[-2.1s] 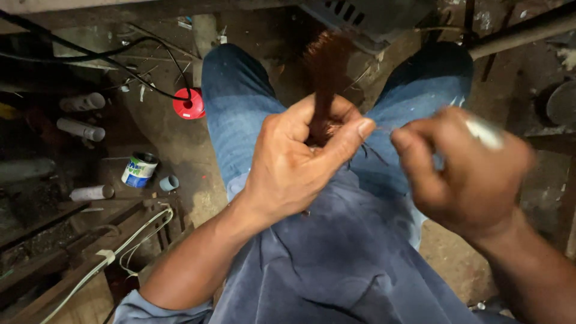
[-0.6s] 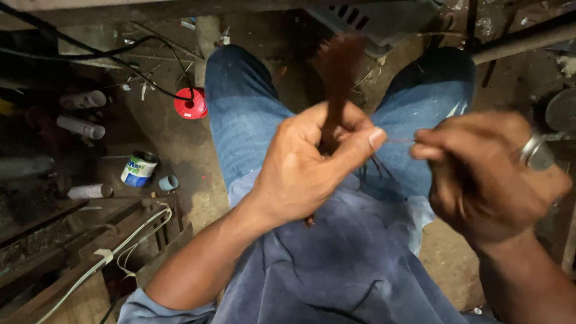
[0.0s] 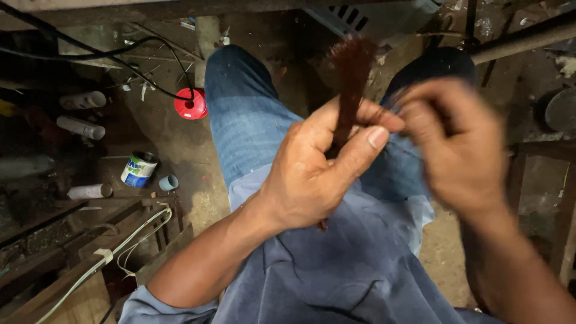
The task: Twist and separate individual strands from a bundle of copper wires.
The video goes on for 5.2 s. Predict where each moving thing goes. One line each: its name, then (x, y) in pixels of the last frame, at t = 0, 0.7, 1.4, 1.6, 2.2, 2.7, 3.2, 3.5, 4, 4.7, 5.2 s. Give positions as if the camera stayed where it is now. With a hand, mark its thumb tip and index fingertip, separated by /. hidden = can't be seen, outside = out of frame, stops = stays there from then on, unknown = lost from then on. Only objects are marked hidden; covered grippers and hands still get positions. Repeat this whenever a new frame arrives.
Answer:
left hand: (379, 140)/(392, 125) (386, 144)/(381, 124) (379, 137)/(384, 129) (379, 137)/(382, 131) (378, 131)/(379, 126) (388, 138)/(390, 127) (386, 136)/(390, 131) (383, 133)/(386, 130) (374, 126)/(378, 120) (387, 133)/(388, 126) (390, 138)/(388, 124)
right hand: (410, 111)/(405, 109) (398, 128)/(412, 123) (412, 128)/(418, 113) (414, 127)/(421, 114) (424, 121)/(448, 97) (419, 129)/(432, 100) (427, 122)/(442, 98) (433, 120)/(456, 92) (424, 126)/(447, 102) (424, 120)/(441, 93) (425, 120)/(439, 97)

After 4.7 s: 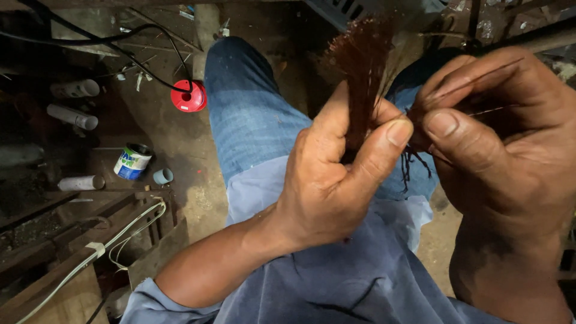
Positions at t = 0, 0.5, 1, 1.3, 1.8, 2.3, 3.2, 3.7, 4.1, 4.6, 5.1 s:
bundle of copper wires: (356, 131) (360, 135) (357, 132) (356, 132) (356, 131) (359, 130) (368, 126) (367, 124) (350, 119) (349, 120) (369, 109)
left hand: (398, 135)/(399, 127) (401, 140)/(399, 125) (397, 138)/(400, 132) (397, 138)/(401, 132) (397, 138)/(398, 134) (398, 136)/(399, 125) (397, 143)/(396, 108) (395, 143)/(394, 110) (386, 129)/(394, 105) (383, 124)/(390, 107) (379, 132)/(360, 120)
right hand: (434, 122)/(452, 95) (434, 122)/(450, 99) (437, 123)/(450, 103) (437, 124)/(448, 104) (436, 124)/(448, 103) (434, 120)/(451, 93) (425, 118)/(441, 100) (423, 108)/(440, 92) (422, 116)/(440, 91) (420, 107)/(452, 77) (412, 110)/(419, 93)

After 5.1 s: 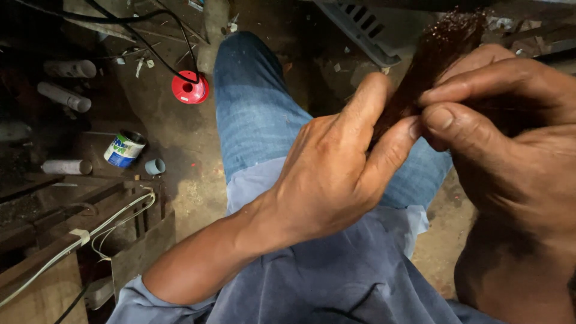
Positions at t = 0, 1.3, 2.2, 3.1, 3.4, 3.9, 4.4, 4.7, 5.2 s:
bundle of copper wires: (396, 110) (383, 114) (361, 110) (367, 131) (359, 128) (350, 131) (345, 131) (341, 128) (339, 129)
left hand: (411, 131)/(392, 118) (412, 124)/(417, 98) (402, 115)/(403, 114) (416, 143)/(414, 134) (406, 138)/(402, 139) (398, 143)/(397, 143) (397, 142)/(396, 136) (392, 136)/(387, 136) (389, 141)/(378, 148)
right hand: (435, 116)/(445, 99) (444, 118)/(458, 102) (415, 120)/(439, 114) (428, 136)/(426, 157) (416, 140)/(420, 143) (417, 135)/(413, 148) (412, 135)/(399, 139) (388, 140)/(402, 135) (408, 139)/(419, 140)

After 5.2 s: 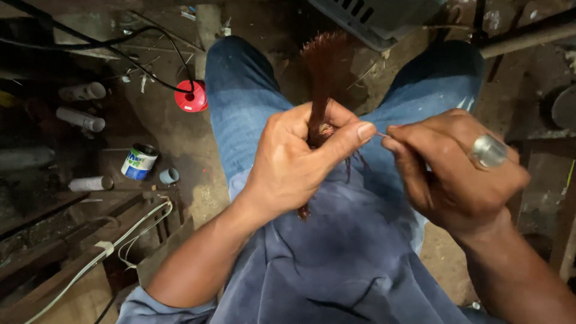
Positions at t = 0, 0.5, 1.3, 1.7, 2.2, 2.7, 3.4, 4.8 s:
bundle of copper wires: (316, 128) (313, 123) (317, 127) (313, 125) (316, 126) (318, 127) (335, 114) (358, 125)
left hand: (364, 135)/(355, 143) (357, 128)/(356, 137) (362, 129)/(357, 134) (359, 133)/(356, 140) (362, 132)/(357, 143) (361, 128)/(359, 144) (352, 122)/(366, 114) (372, 139)/(371, 137)
right hand: (388, 129)/(398, 130) (379, 135)/(405, 110) (421, 106)/(406, 151) (393, 127)/(400, 143) (400, 125)/(398, 138) (392, 132)/(391, 133) (415, 126)/(406, 146) (388, 126)/(392, 121)

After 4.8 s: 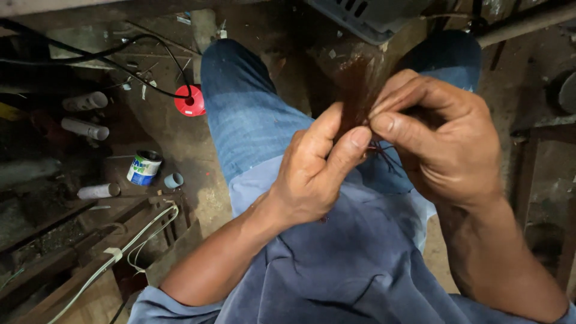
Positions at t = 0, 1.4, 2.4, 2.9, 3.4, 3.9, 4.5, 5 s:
bundle of copper wires: (349, 124) (347, 122) (347, 122) (344, 122) (345, 123) (342, 121) (335, 126) (334, 126)
left hand: (363, 138)/(363, 136) (360, 134)/(355, 126) (360, 133)/(352, 130) (358, 132)/(356, 123) (360, 138)/(355, 122) (356, 133)/(344, 114) (348, 130)/(351, 118) (349, 132)/(350, 122)
right hand: (380, 125)/(384, 119) (376, 116)/(383, 111) (382, 122)/(399, 107) (413, 103)/(418, 94) (415, 105)/(420, 91) (382, 117)/(391, 112) (370, 130)/(372, 118) (367, 136)/(372, 119)

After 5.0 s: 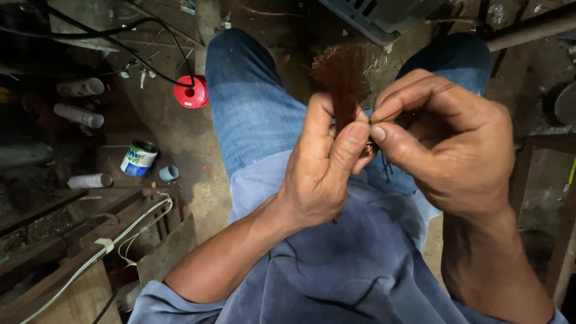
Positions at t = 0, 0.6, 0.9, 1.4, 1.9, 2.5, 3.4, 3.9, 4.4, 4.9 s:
bundle of copper wires: (345, 124) (347, 125) (343, 125) (343, 125) (339, 123) (331, 114) (322, 115) (323, 112) (319, 109) (319, 109)
left hand: (361, 131)/(362, 120) (367, 142)/(365, 122) (370, 135)/(365, 121) (369, 134)/(363, 120) (367, 132)/(367, 118) (355, 122)/(360, 103) (346, 121)/(348, 105) (348, 117)/(352, 102) (343, 114)/(348, 93) (343, 117)/(346, 97)
right hand: (377, 135)/(384, 118) (385, 127)/(397, 114) (390, 123)/(402, 109) (420, 111)/(434, 96) (422, 101)/(432, 86) (409, 86)/(421, 71) (401, 87)/(404, 76) (393, 91)/(417, 72) (427, 83)/(417, 56) (388, 98)/(391, 70)

